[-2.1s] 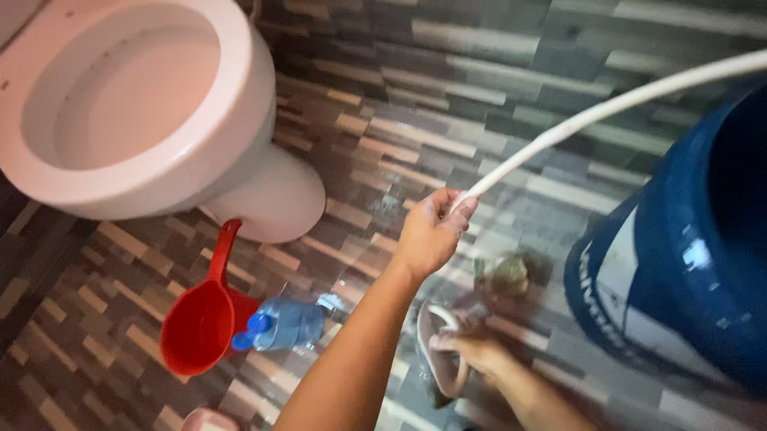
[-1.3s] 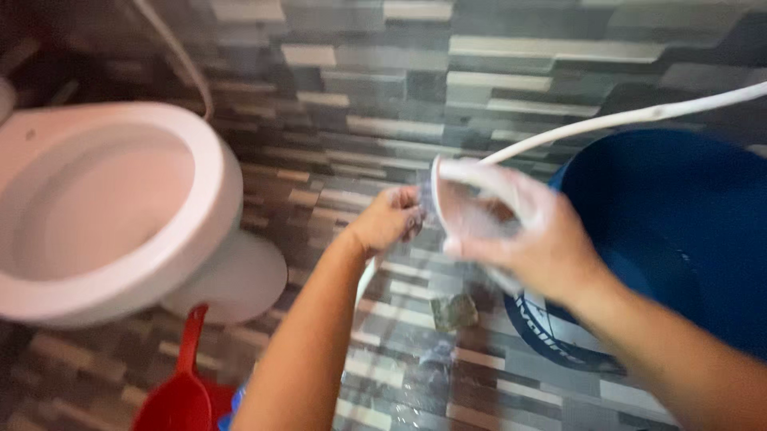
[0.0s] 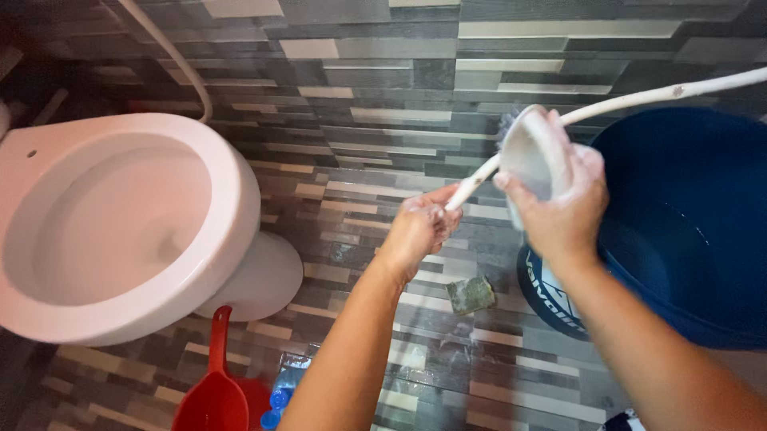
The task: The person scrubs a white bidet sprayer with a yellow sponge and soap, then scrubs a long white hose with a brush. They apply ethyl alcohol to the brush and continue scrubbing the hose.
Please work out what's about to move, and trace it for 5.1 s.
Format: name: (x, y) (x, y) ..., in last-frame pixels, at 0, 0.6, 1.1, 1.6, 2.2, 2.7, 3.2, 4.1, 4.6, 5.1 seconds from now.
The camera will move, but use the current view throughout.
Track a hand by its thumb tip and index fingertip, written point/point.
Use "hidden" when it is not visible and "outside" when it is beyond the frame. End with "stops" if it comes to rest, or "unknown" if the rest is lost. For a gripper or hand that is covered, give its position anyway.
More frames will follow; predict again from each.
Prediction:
long white hose: (479, 177) (458, 186) (477, 182) (470, 179) (447, 197) (394, 251) (416, 233) (470, 188) (477, 185) (478, 187)
white scrub brush with loop handle: (531, 162) (500, 177) (529, 165) (553, 164) (514, 188) (474, 196) (499, 189) (560, 172) stops
blue alcohol bottle with flip cap: (285, 389) (285, 389) (285, 389) (285, 389) (285, 389) (285, 389) (292, 376) (384, 181) (390, 165) (397, 156)
left hand: (443, 213)/(466, 187) (435, 213)/(456, 186) (445, 215)/(465, 190) (430, 211)/(451, 185) (417, 213)/(436, 198) (338, 352)/(341, 333) (322, 371)/(285, 373) (387, 198)/(399, 157) (383, 174)/(406, 147) (399, 160)/(415, 140)
right hand: (495, 185)/(544, 135) (474, 201)/(523, 165) (491, 189)/(534, 158) (542, 166)/(554, 139) (537, 193)/(501, 151) (502, 182)/(472, 166) unknown

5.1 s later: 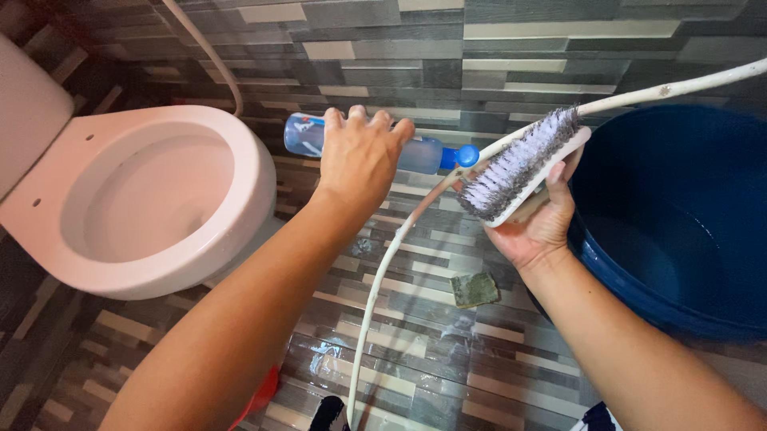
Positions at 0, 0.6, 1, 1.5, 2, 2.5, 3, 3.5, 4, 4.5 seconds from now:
long white hose: (452, 178) (446, 183) (448, 182) (446, 183) (456, 191) (539, 158) (550, 147) (568, 155) (579, 145) (445, 202)
white scrub brush with loop handle: (527, 169) (520, 170) (521, 172) (520, 173) (502, 189) (503, 199) (498, 203) (508, 214) (512, 221) (495, 202)
blue alcohol bottle with flip cap: (376, 146) (379, 143) (389, 134) (383, 140) (471, 103) (568, 71) (554, 81) (637, 31) outside (477, 86)
left hand: (384, 152)/(400, 134) (392, 158)/(406, 131) (407, 144)/(417, 123) (398, 147)/(411, 125) (459, 118)/(484, 83) (580, 68)/(588, 61) (557, 84)/(570, 63) (642, 35)/(660, 20) outside (484, 130)/(450, 70)
right hand: (562, 170)/(519, 133) (554, 170)/(522, 131) (555, 172)/(516, 135) (553, 174)/(520, 136) (517, 187)/(517, 158) (506, 189)/(535, 158) (507, 193)/(526, 171) (515, 201)/(538, 175) (502, 208)/(517, 184) (509, 195)/(484, 182)

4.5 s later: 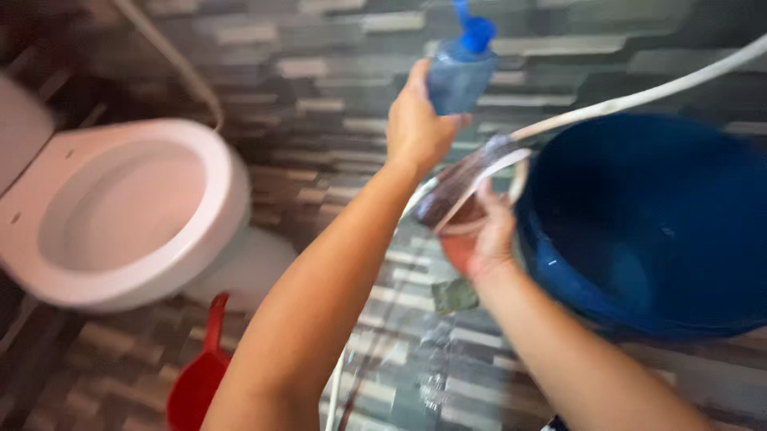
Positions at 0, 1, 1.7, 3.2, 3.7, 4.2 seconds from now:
long white hose: (427, 188) (378, 226) (410, 220) (468, 193) stops
white scrub brush with loop handle: (473, 188) (450, 191) (454, 198) (467, 250) (480, 287) (463, 291)
blue alcohol bottle with flip cap: (455, 78) (293, 275) stops
left hand: (465, 120)/(433, 63) (313, 275)/(289, 268) (378, 241)/(385, 251) (431, 239)/(430, 230) (430, 248)/(430, 242) (427, 231)/(429, 221)
right hand: (486, 181)/(464, 169) (453, 187)/(437, 174) (457, 195)/(440, 182) (475, 243)/(459, 242) (477, 288)/(479, 292) (445, 272)/(454, 270)

